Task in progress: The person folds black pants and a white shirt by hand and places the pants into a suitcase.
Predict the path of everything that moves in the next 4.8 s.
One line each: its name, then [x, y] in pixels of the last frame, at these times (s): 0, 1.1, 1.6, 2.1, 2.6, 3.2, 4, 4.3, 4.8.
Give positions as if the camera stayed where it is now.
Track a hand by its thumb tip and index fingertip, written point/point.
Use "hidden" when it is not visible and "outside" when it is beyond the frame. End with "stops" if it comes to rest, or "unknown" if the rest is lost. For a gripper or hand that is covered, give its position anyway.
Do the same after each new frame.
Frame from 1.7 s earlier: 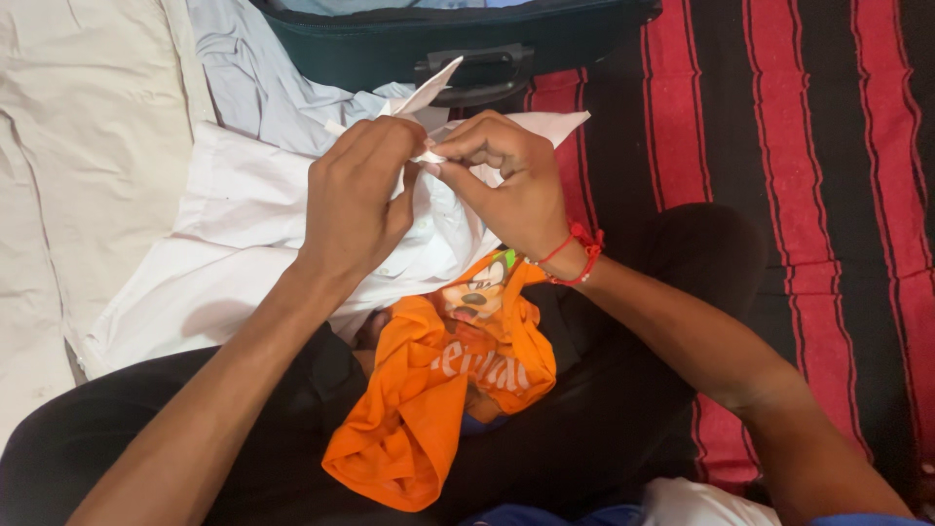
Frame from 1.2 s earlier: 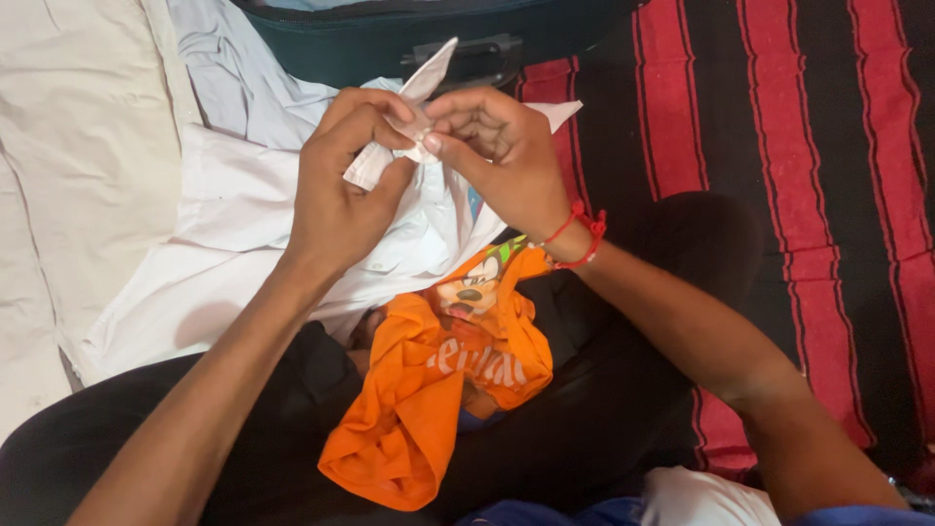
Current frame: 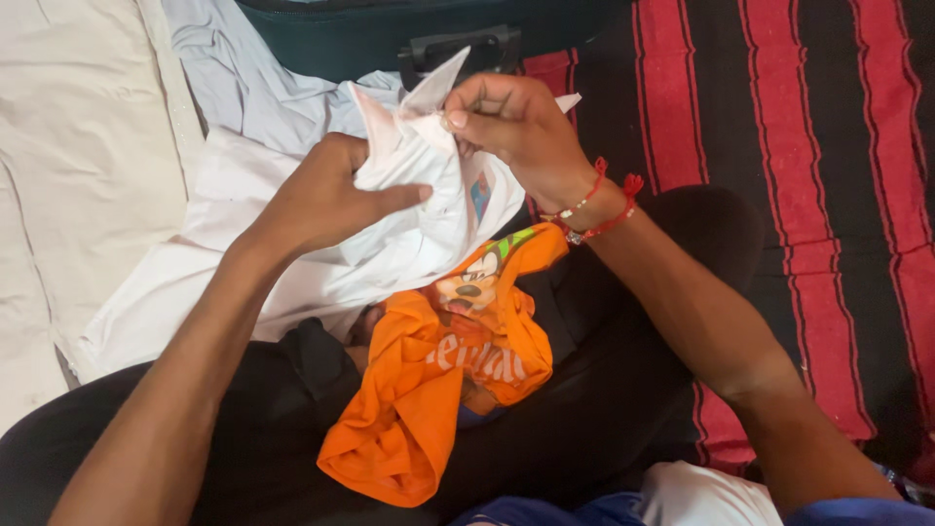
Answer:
left hand: [421, 196]/[399, 181] [392, 168]/[375, 154] [397, 155]/[397, 132] [403, 154]/[404, 113] [406, 167]/[408, 139] [398, 165]/[395, 137] [409, 167]/[404, 142] [406, 157]/[405, 121] [399, 153]/[396, 121]
right hand: [453, 117]/[450, 120] [447, 161]/[447, 166] [464, 143]/[444, 154] [446, 138]/[432, 147] [445, 144]/[424, 148] [445, 149]/[423, 145] [445, 149]/[421, 140] [445, 150]/[421, 143] [440, 171]/[426, 150]

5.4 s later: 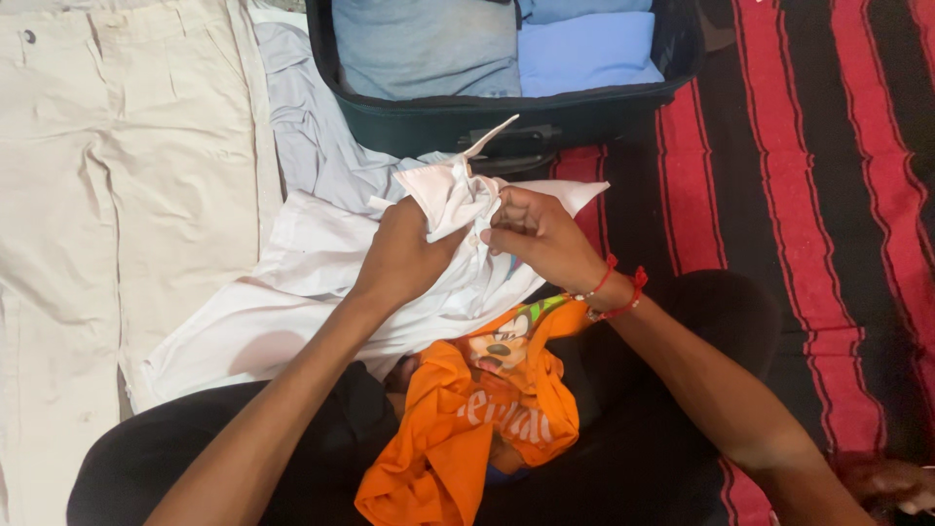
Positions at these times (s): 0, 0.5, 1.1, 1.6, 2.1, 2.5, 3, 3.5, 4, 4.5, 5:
left hand: [465, 226]/[464, 196] [467, 234]/[461, 210] [471, 243]/[461, 192] [470, 243]/[459, 189] [470, 240]/[457, 200] [464, 237]/[456, 194] [485, 220]/[470, 181] [460, 202]/[449, 179] [448, 203]/[447, 184] [466, 214]/[445, 183] [471, 218]/[450, 186]
right hand: [486, 238]/[480, 223] [479, 245]/[470, 217] [485, 237]/[480, 218] [484, 238]/[484, 224] [477, 242]/[488, 223] [475, 243]/[487, 219] [478, 243]/[482, 223] [481, 224]/[491, 204] [484, 219]/[492, 207] [480, 232]/[485, 216] [485, 223]/[487, 215]

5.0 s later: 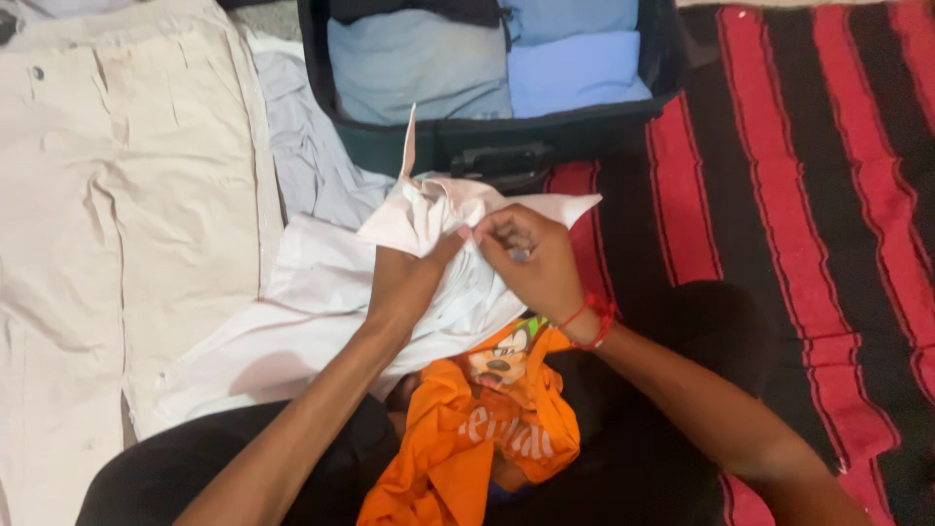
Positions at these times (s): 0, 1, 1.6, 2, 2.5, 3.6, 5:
white short-sleeved collared shirt: [438, 300] [425, 280] [423, 303] [423, 304] [419, 303] [421, 278] [431, 282]
left hand: [467, 235]/[446, 205] [477, 251]/[459, 221] [471, 250]/[455, 215] [470, 252]/[451, 212] [470, 249]/[453, 207] [410, 185]/[388, 164] [390, 203]/[371, 189]
right hand: [481, 239]/[482, 232] [490, 264]/[491, 259] [486, 265]/[483, 254] [487, 262]/[483, 254] [495, 256]/[488, 251] [522, 220]/[527, 187] [573, 170]/[584, 126]

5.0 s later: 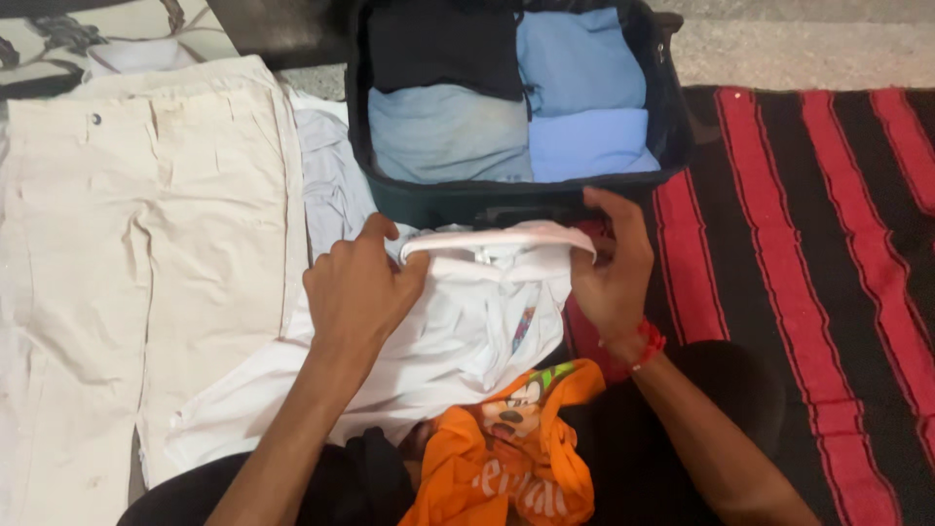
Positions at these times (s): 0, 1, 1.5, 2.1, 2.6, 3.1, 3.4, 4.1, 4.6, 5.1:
white short-sleeved collared shirt: [446, 336] [449, 328] [424, 304] [437, 320] [422, 297] [423, 344] [452, 316] [442, 289] [452, 234] [431, 247]
left hand: [411, 260]/[394, 246] [425, 278]/[429, 239] [354, 221]/[365, 192] [466, 267]/[475, 263] [404, 226]/[414, 214] [446, 329]/[481, 316] [449, 293]/[408, 215] [377, 243]/[355, 226] [330, 176]/[271, 128] [408, 344]/[366, 310]
right hand: [580, 237]/[591, 200] [569, 237]/[560, 220] [545, 287]/[547, 275] [532, 274]/[518, 254] [572, 244]/[578, 223] [541, 282]/[529, 264] [580, 269]/[569, 252] [608, 223]/[622, 205] [660, 178]/[668, 144] [524, 268]/[534, 274]

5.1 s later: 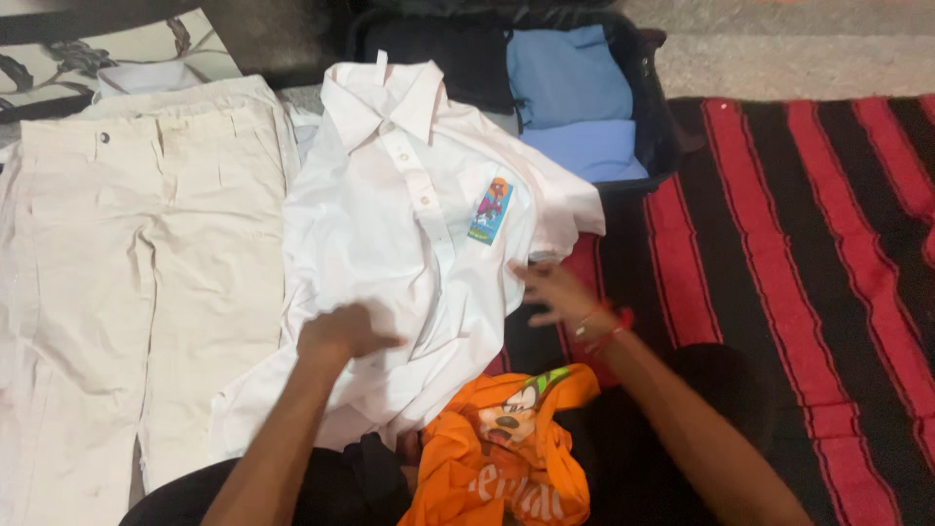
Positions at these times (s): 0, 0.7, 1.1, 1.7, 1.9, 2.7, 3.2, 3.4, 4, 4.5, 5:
white short-sleeved collared shirt: [424, 248] [434, 249] [437, 246] [440, 248] [436, 242] [452, 302] [452, 302] [452, 302] [452, 302] [452, 302] [437, 253]
left hand: [401, 344]/[360, 311] [377, 287]/[307, 257] [415, 349]/[360, 297] [404, 422]/[399, 363] [401, 416]/[393, 361] [439, 513]/[474, 472] [470, 460]/[490, 435] [468, 462]/[476, 452] [431, 497]/[438, 473] [298, 478]/[317, 447] [420, 319]/[371, 281]
right hand: [516, 269]/[527, 274] [555, 250]/[549, 258] [519, 283]/[523, 280] [489, 314]/[499, 281] [488, 313]/[513, 282] [605, 280]/[597, 238] [569, 415]/[566, 391] [570, 439]/[560, 420] [577, 444]/[575, 447] [744, 270]/[725, 270] [547, 191]/[561, 174]

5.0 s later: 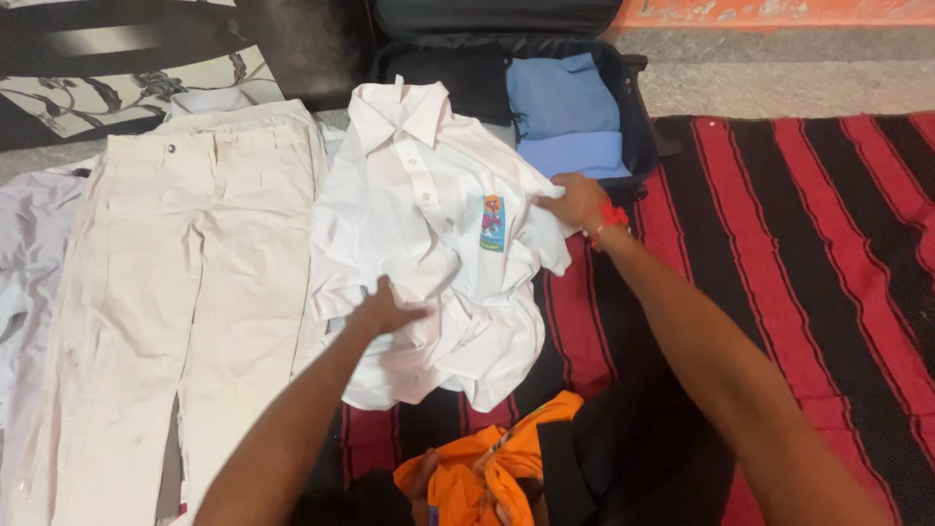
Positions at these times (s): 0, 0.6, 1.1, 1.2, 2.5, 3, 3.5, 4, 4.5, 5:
white short-sleeved collared shirt: [435, 241] [451, 239] [448, 256] [443, 263] [447, 231] [453, 240] [449, 248] [440, 235] [434, 222] [428, 215]
left hand: [424, 313]/[382, 279] [408, 344]/[375, 313] [363, 365]/[358, 359] [354, 381]/[346, 363] [461, 326]/[454, 327] [462, 315]/[455, 314] [458, 328]/[453, 326] [453, 326]/[444, 330] [474, 322]/[462, 321] [467, 294]/[467, 297]
right hand: [541, 196]/[555, 183] [534, 284]/[543, 296] [554, 310]/[559, 298] [550, 321]/[566, 299] [493, 315]/[497, 316] [512, 316]/[513, 317] [496, 316]/[504, 326] [501, 315]/[508, 317] [484, 318]/[487, 312] [479, 317]/[482, 316]

